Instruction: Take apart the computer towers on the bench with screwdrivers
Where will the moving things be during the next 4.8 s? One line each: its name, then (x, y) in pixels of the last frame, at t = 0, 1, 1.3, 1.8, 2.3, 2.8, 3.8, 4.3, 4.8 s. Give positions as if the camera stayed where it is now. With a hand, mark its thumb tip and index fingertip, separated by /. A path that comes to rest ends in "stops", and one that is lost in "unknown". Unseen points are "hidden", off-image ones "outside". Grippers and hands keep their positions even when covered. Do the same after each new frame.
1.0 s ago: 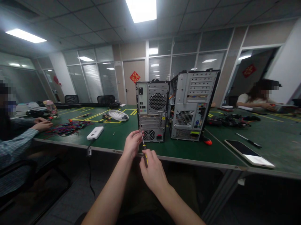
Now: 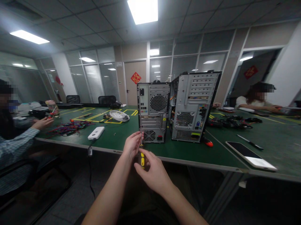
left hand: (143, 134)/(140, 131) (143, 134)/(140, 131) (143, 133)/(140, 131) (143, 133)/(140, 131) (143, 133)/(139, 131) (142, 134)/(139, 132) (126, 129)/(132, 133) (144, 139)/(140, 128) (145, 140)/(142, 128)
right hand: (137, 164)/(137, 150) (136, 164)/(137, 149) (137, 163)/(137, 148) (138, 161)/(138, 147) (138, 160)/(138, 146) (137, 161)/(137, 148) (142, 161)/(139, 152) (143, 161)/(138, 153) (139, 164)/(133, 157)

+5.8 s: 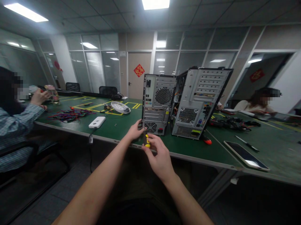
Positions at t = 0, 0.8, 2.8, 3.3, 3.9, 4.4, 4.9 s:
left hand: (147, 130)/(144, 120) (144, 123)/(144, 120) (144, 123)/(144, 120) unknown

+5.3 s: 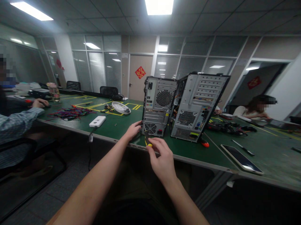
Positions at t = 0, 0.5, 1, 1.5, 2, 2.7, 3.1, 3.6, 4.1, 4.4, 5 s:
right hand: (149, 145)/(146, 139) (147, 148)/(144, 142) (149, 149)/(144, 142) (149, 148)/(143, 141) (149, 148)/(145, 142) (150, 147)/(146, 141) (146, 149)/(142, 144) (146, 150)/(141, 144) (148, 150)/(141, 144) (145, 150)/(142, 144) (148, 149)/(143, 143)

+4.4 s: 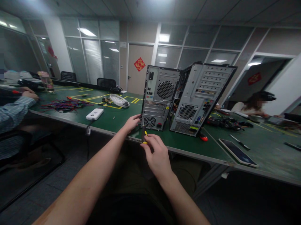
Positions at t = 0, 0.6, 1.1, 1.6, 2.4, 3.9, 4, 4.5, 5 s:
right hand: (145, 143)/(142, 137) (148, 142)/(143, 136) (147, 141)/(144, 135) (144, 143)/(143, 137) (150, 139)/(146, 132) (148, 141)/(144, 136) (146, 141)/(146, 136) (148, 139)/(147, 135) (151, 138)/(147, 131)

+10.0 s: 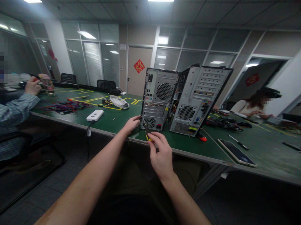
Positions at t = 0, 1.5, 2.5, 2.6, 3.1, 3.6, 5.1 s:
right hand: (151, 140)/(146, 135) (149, 141)/(146, 138) (149, 141)/(146, 135) (149, 141)/(146, 136) (148, 141)/(145, 136) (148, 141)/(145, 135) (146, 143)/(144, 138)

